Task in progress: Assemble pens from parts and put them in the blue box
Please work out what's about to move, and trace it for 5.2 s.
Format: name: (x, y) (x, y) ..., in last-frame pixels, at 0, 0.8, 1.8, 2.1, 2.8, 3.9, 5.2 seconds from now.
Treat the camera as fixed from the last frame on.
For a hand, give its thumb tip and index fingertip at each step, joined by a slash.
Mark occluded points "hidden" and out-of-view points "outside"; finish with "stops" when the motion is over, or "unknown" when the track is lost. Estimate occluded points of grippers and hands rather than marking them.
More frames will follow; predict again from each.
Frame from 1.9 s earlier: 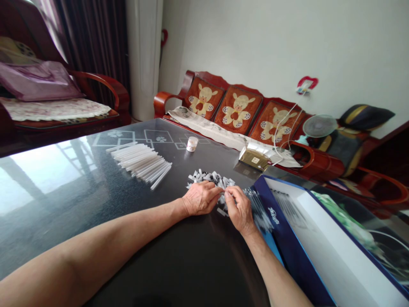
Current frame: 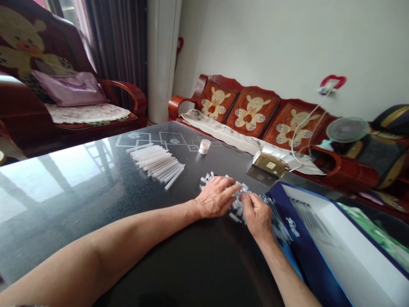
translucent white pen barrel: (238, 193) (218, 169) (233, 191) (234, 192) (234, 197) (235, 196) hidden
translucent pen cap: hidden (233, 211) (240, 196) (241, 195) (241, 198) (239, 198) hidden
left hand: (235, 199)/(238, 191) (219, 175)/(224, 170) (233, 196)/(233, 192) (232, 196)/(233, 192) (232, 199)/(227, 199) (231, 199)/(226, 199) (223, 192)/(233, 186)
right hand: (245, 193)/(241, 200) (232, 211)/(232, 210) (247, 190)/(248, 190) (248, 191)/(249, 190) (240, 200)/(238, 195) (237, 199)/(237, 201) unknown

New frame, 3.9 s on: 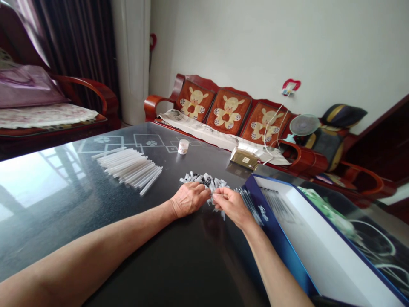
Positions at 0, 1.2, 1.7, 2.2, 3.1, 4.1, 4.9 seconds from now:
translucent white pen barrel: hidden hidden hidden hidden hidden (145, 173) (168, 194)
blue cardboard box: (302, 237) (302, 237) (298, 227) (304, 231) hidden (317, 249) (317, 249)
left hand: (208, 196)/(204, 197) (201, 190)/(210, 183) (202, 190)/(209, 184) (202, 191)/(208, 185) (200, 190)/(207, 185) (162, 180)/(165, 180) (162, 194)/(174, 197)

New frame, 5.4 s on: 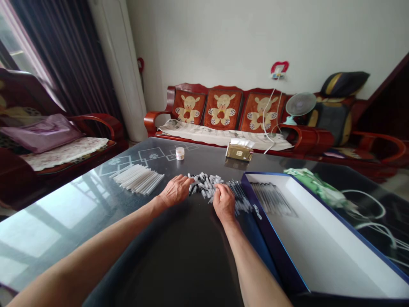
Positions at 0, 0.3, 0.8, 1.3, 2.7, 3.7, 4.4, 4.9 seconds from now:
translucent white pen barrel: (191, 182) hidden hidden hidden (205, 184) (207, 181) (177, 187) (178, 188)
thin black ink refill: hidden hidden hidden (229, 192) (215, 180) (213, 181) hidden hidden
left hand: (188, 187)/(193, 184) (204, 185)/(205, 182) (204, 184)/(205, 183) (203, 185)/(204, 185) (206, 185)/(206, 185) (204, 186)/(210, 179) (194, 177)/(199, 170) (196, 178)/(201, 172)
right hand: (220, 190)/(214, 186) (224, 191)/(218, 186) (232, 187)/(231, 184) (228, 194)/(231, 197) (218, 176)/(217, 178) (220, 177)/(224, 177) (212, 192)/(205, 190) (209, 195)/(210, 195)

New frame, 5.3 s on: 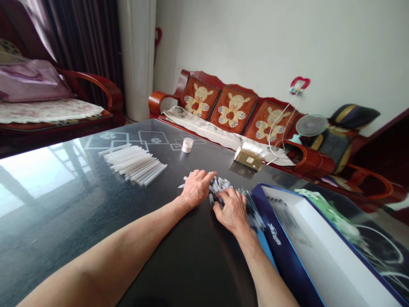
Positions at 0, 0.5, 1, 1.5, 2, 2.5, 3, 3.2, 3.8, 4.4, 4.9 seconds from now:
translucent white pen barrel: (183, 185) (184, 186) (217, 183) (220, 185) (220, 186) (220, 186) (224, 189) (223, 187) (223, 187) (223, 188) (224, 174)
small dark pen end plug: (217, 200) (219, 198) (227, 185) (224, 186) (222, 187) (222, 187) hidden hidden hidden hidden hidden
left hand: (208, 180)/(215, 174) (209, 181)/(216, 175) (216, 188)/(221, 181) (218, 190)/(222, 186) (219, 190)/(221, 186) (219, 188)/(220, 186) (221, 192)/(224, 189) (220, 190)/(223, 187) (221, 191)/(223, 187) (222, 193)/(223, 190) (219, 182)/(218, 182)
right hand: (219, 203)/(217, 197) (221, 198)/(218, 196) (229, 186)/(229, 182) (226, 187)/(226, 184) (225, 188)/(224, 185) (224, 187)/(222, 184) (228, 188)/(225, 197) (229, 189)/(224, 191) (228, 190)/(225, 191) (229, 189)/(225, 197) (239, 184)/(232, 189)

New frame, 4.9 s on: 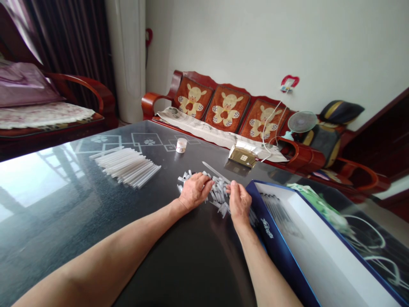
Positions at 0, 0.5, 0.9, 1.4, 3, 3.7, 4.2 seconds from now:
translucent white pen barrel: (217, 172) (201, 176) (204, 171) (209, 177) (213, 185) (267, 170) hidden
translucent pen cap: hidden hidden (206, 194) (223, 182) (217, 186) hidden hidden
left hand: (212, 181)/(212, 181) (206, 173)/(208, 168) (202, 174)/(205, 169) (209, 181)/(211, 178) (211, 188)/(208, 192) (205, 181)/(212, 170) (204, 182)/(212, 176)
right hand: (232, 181)/(226, 187) (203, 194)/(200, 198) (206, 194)/(207, 197) (224, 181)/(223, 178) (218, 184)/(219, 184) (277, 186)/(274, 183) unknown

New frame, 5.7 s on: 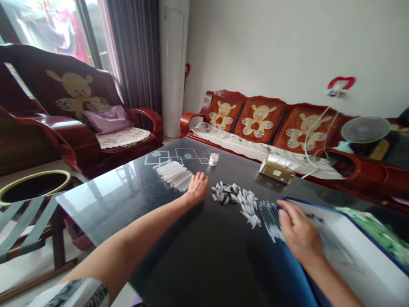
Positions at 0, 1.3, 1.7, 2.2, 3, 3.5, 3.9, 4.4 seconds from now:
translucent white pen barrel: hidden (210, 178) (195, 192) stops
translucent white pen barrel: hidden (211, 187) (216, 190) (224, 195) (224, 196) (215, 197) (215, 197) (217, 201)
thin black ink refill: hidden hidden hidden hidden (262, 209) (254, 194) (244, 200) (235, 202)
left hand: (208, 185)/(209, 181) (207, 191)/(213, 187) (220, 196)/(223, 195) (227, 199)/(227, 195) (229, 201)/(229, 197) (230, 201)/(230, 197) (229, 200)/(229, 198) (231, 204)/(232, 201)
right hand: (282, 212)/(276, 202) (236, 226)/(231, 225) (236, 226)/(231, 224) (247, 224)/(240, 218) (261, 213)/(260, 212) (259, 196)/(259, 192) (256, 199)/(252, 199) (240, 200)/(236, 199)

